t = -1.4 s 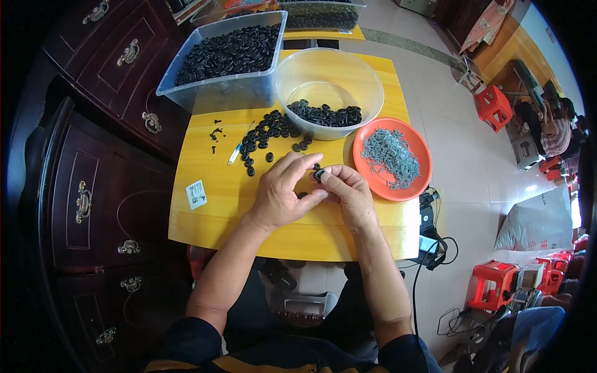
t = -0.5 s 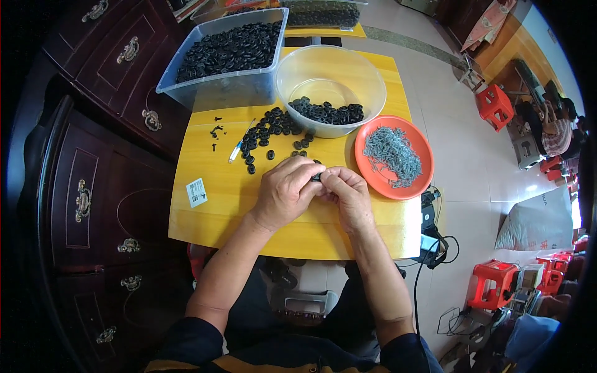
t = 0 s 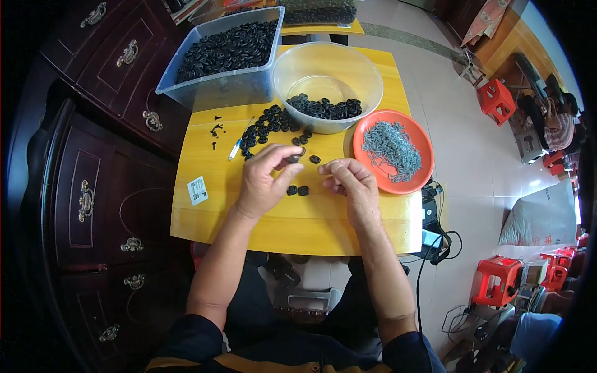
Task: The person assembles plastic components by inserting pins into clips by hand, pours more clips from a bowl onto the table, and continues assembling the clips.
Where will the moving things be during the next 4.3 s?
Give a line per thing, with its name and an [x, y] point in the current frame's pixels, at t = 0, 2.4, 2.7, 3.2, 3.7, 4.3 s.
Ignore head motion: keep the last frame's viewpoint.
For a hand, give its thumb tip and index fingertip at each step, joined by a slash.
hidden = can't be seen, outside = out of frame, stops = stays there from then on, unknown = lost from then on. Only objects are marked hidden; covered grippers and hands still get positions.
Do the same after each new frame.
grey plastic stool: [306, 301] hidden hidden hidden hidden [291, 310]
left hand: [300, 166]/[299, 152] [256, 274]/[257, 265] [244, 277]/[246, 271] [203, 271]/[198, 270] [214, 281]/[204, 278] [198, 272]/[191, 266]
right hand: [335, 165]/[328, 170] [288, 243]/[285, 256] [279, 48]/[241, 61] [305, 276]/[280, 271] [346, 247]/[327, 232] [289, 301]/[289, 296]

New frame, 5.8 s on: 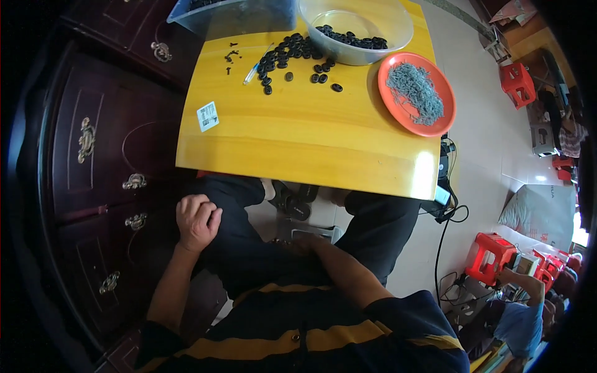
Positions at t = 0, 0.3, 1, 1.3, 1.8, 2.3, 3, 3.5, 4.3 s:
yellow wooden table: [311, 95] [311, 95] [311, 95] [309, 82] [310, 91] [315, 106] stops
clear round plastic bowl: [355, 25] [355, 25] [355, 25] [355, 25] [355, 25] [355, 25] [355, 25] [355, 25] [369, 50]
left hand: [218, 208]/[212, 209] [209, 197]/[206, 195] [231, 221]/[227, 219] [247, 182]/[254, 173] [237, 162]/[242, 159] [245, 191]/[251, 187] [244, 195]/[251, 190] [294, 186]/[297, 172] [333, 106]/[335, 105]
right hand: [295, 245]/[298, 238] [289, 238]/[291, 231] [341, 174]/[335, 164] [377, 158]/[363, 147] [368, 172]/[361, 163] [379, 196]/[368, 187] [378, 203]/[365, 195] [327, 249]/[315, 245] [370, 108]/[362, 101]

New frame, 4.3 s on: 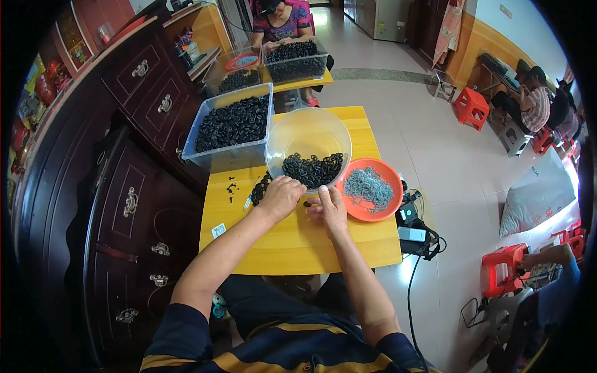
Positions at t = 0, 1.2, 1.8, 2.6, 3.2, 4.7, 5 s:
clear round plastic bowl: [309, 150] [316, 138] [310, 137] stops
handful of black plastic clips: [317, 171] [335, 159] [320, 165] [312, 147] [284, 208] [289, 231] [294, 233]
left hand: [299, 193]/[301, 192] [337, 168]/[344, 149] [335, 162]/[331, 164] [325, 138]/[320, 144] [294, 195]/[294, 201] [278, 226]/[288, 210] [286, 221]/[294, 206]
right hand: [321, 187]/[320, 186] [329, 178]/[325, 172] [329, 165]/[325, 165] [327, 163]/[324, 167] [309, 207]/[316, 190] [324, 212]/[322, 203] [326, 211]/[324, 202]

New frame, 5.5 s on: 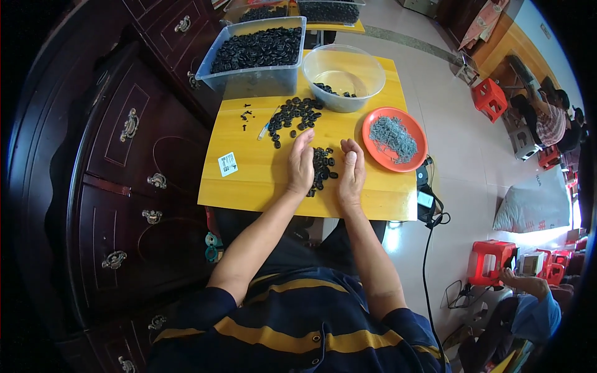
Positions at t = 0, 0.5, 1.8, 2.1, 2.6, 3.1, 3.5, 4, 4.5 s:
pinch of small grey pins: hidden hidden hidden hidden hidden hidden [400, 155] [376, 144] [325, 186]
left hand: [307, 147]/[309, 131] [314, 197]/[317, 188] [278, 126]/[278, 121] [360, 146]/[362, 142] [386, 160]/[387, 160] [389, 158]/[389, 157] [393, 160]/[391, 160] [374, 150]/[373, 147] [321, 192]/[321, 188]
right hand: [352, 151]/[348, 142] [354, 151]/[348, 143] [340, 154]/[338, 147] [332, 160]/[330, 152] [324, 161]/[325, 156] [328, 164]/[327, 158] [328, 163]/[328, 159] [345, 156]/[342, 153] [325, 189]/[323, 196]

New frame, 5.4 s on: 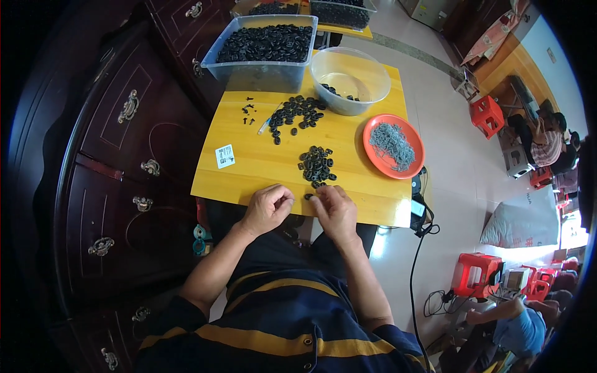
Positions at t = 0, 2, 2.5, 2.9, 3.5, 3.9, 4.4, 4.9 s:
handful of black plastic clips: [317, 165] [330, 155] stops
pinch of small grey pins: [287, 199] [287, 198] [287, 199] [293, 187] [324, 185] [321, 184] [321, 184] [311, 184]
black plastic clip half: hidden hidden hidden [328, 164] [334, 184] [331, 185] [329, 185] [336, 184]
left hand: [290, 200]/[289, 201] [289, 197]/[288, 200] [288, 198]/[287, 199] [294, 190]/[294, 190] [324, 185]/[324, 186] [324, 185]/[323, 185] [323, 185]/[322, 185] [315, 185]/[316, 175]
right hand: [318, 196]/[322, 193] [303, 166]/[308, 163] [303, 164]/[304, 160] [330, 163]/[327, 167] [337, 185]/[336, 178] [334, 187]/[332, 181] [332, 187]/[330, 181] [338, 186]/[336, 180]

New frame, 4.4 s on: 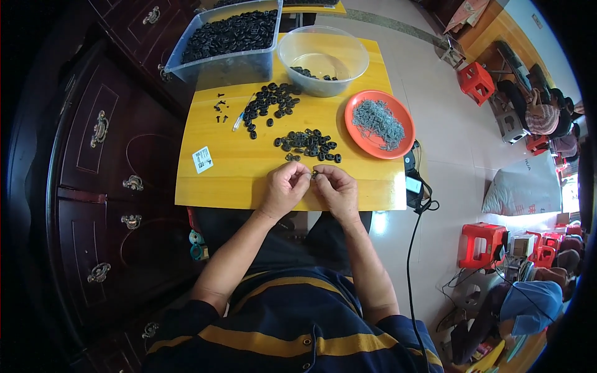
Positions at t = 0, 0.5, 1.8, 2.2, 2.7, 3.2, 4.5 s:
black plastic clip half: [296, 159] [296, 159] [311, 167] [305, 169] stops
left hand: [307, 175]/[307, 176] [299, 176]/[299, 166] [310, 169]/[314, 164] [303, 169]/[307, 164] stops

